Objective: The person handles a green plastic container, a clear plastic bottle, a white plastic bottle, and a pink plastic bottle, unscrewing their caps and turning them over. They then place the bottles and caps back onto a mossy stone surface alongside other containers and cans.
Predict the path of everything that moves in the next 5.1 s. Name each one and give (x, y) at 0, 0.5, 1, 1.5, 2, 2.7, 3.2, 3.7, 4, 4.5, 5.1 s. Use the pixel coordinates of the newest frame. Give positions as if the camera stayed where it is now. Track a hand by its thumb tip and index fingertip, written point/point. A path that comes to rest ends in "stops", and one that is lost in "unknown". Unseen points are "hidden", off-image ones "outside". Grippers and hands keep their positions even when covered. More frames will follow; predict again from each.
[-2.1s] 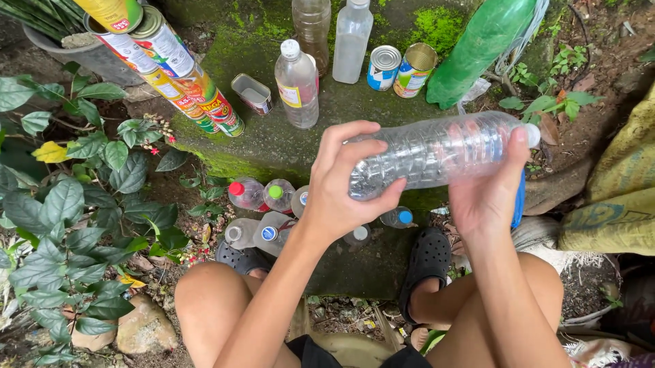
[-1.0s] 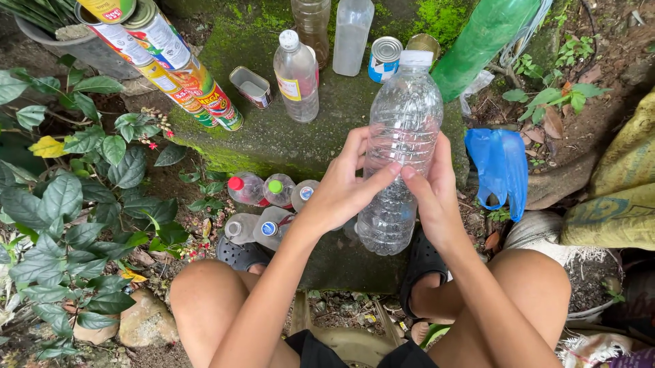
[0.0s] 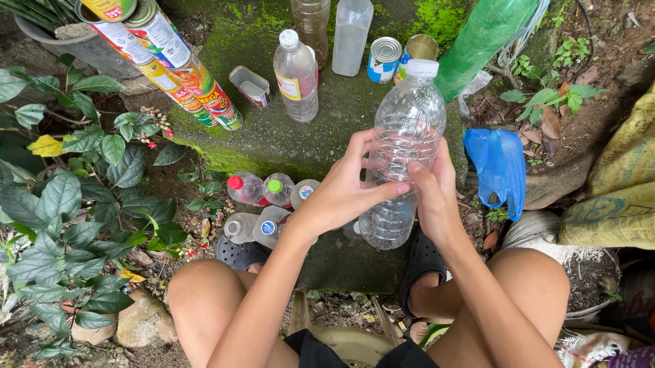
right hand: (413, 165)/(417, 124) (409, 161)/(415, 130) (422, 164)/(431, 121) (423, 164)/(432, 130) (421, 163)/(432, 125) (422, 157)/(436, 123) (410, 173)/(426, 112) (405, 171)/(431, 114) (415, 176)/(430, 112) stops

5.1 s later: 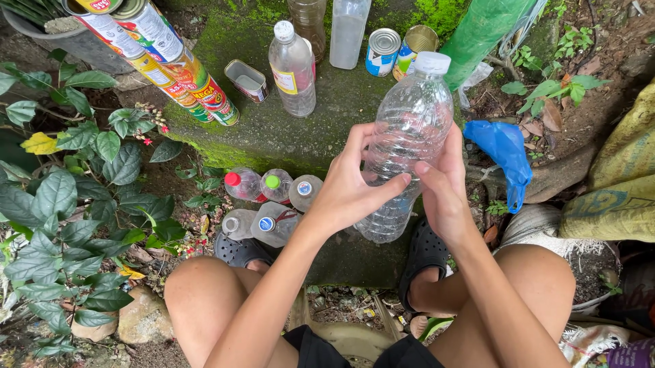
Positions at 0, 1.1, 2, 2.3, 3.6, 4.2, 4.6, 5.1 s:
left hand: (408, 180)/(384, 125) (416, 191)/(387, 125) (413, 190)/(385, 128) (416, 192)/(386, 128) (413, 178)/(372, 119) (411, 179)/(373, 117) (410, 183)/(377, 120) (411, 187)/(376, 119)

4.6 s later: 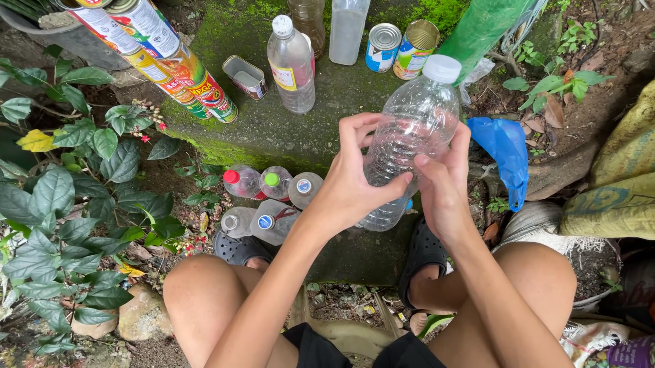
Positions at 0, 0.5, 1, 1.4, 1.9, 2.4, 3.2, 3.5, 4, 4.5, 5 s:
left hand: (409, 180)/(376, 117) (410, 184)/(375, 115) (410, 183)/(377, 118) (406, 176)/(368, 111) (404, 182)/(371, 109) (403, 182)/(369, 109) (396, 193)/(369, 109) (399, 195)/(369, 109) (405, 195)/(372, 110) stops
right hand: (419, 159)/(437, 113) (428, 159)/(435, 109) (425, 151)/(438, 116) (412, 165)/(432, 105) (410, 171)/(432, 104) (409, 170)/(430, 106) (399, 174)/(452, 100) (402, 180)/(449, 98) (411, 176)/(448, 98) (420, 167)/(450, 99) (412, 159)/(451, 102)

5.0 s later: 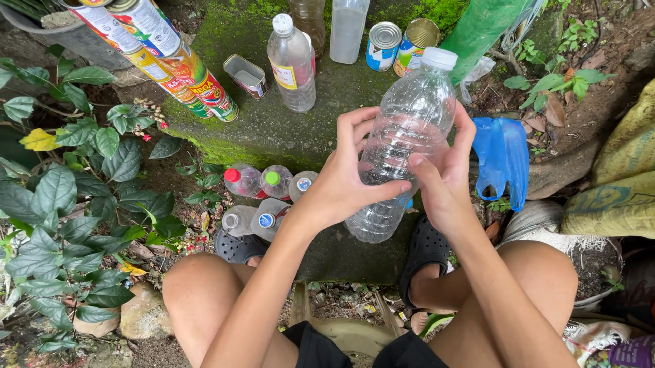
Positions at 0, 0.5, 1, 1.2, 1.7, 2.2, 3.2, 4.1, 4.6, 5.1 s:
clear ribbed plastic bottle with white cap: (404, 146) (407, 148) (416, 131) (425, 133) (454, 115) (436, 164) (334, 245) hidden hidden (326, 241)
left hand: (408, 189)/(371, 108) (412, 192)/(375, 110) (472, 266)/(481, 228) (475, 260)/(498, 241) (394, 183)/(371, 120) (385, 213)/(375, 158) (346, 187)/(332, 164) (344, 198)/(330, 170) (343, 201)/(331, 171) (331, 166)/(320, 149)
right hand: (413, 156)/(451, 99) (423, 154)/(449, 101) (458, 117)/(455, 91) (476, 107)/(443, 94) (481, 119)/(483, 85) (514, 116)/(507, 110) (353, 265)/(345, 247) (342, 250)/(339, 241) (337, 249)/(337, 237) (329, 230)/(337, 194)

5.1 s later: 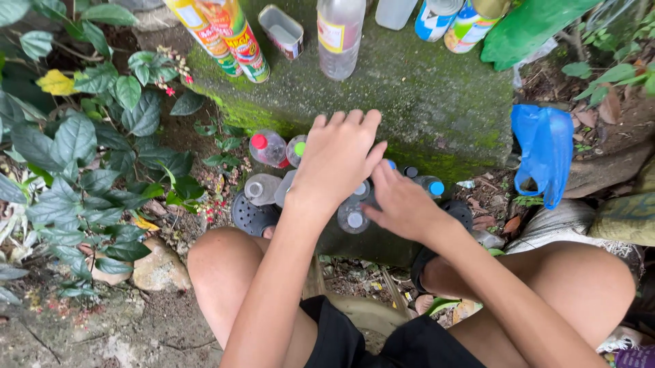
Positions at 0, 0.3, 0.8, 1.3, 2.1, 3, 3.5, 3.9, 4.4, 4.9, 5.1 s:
clear plastic bottle with yellow label: (340, 34) (340, 34) (326, 38) (442, 74) (499, 101) (515, 85) (465, 204) (428, 210) (412, 208) stops
left hand: (383, 143)/(374, 123) (406, 107)/(397, 106) (389, 105)/(379, 108) (387, 131)/(352, 42) (412, 141)/(351, 66) (397, 118)/(333, 37) (374, 100)/(353, 61) (400, 109)/(381, 65) (404, 121)/(399, 72) (411, 130)/(403, 90) (403, 123)/(392, 87)
right hand: (364, 209)/(375, 173) (379, 129)/(390, 78) (333, 8)/outside (529, 54)/outside (598, 124)/outside (632, 121)/outside (490, 185)/(499, 134) (435, 221)/(435, 184) (422, 224)/(422, 197) stops

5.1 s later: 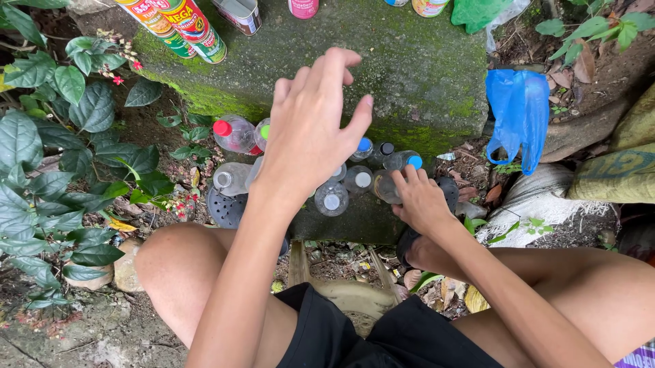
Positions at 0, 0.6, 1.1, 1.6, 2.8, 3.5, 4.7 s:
large green plastic bottle with string: (477, 11) (477, 11) outside (555, 26) outside outside (581, 99)
left hand: (364, 101)/(349, 62) (362, 85)/(348, 70) (333, 91)/(317, 82) (353, 99)/(332, 69) (342, 67)/outside (320, 58)/outside (219, 32)/(220, 20)
right hand: (397, 209)/(394, 175) outside outside outside outside/(601, 23) outside outside

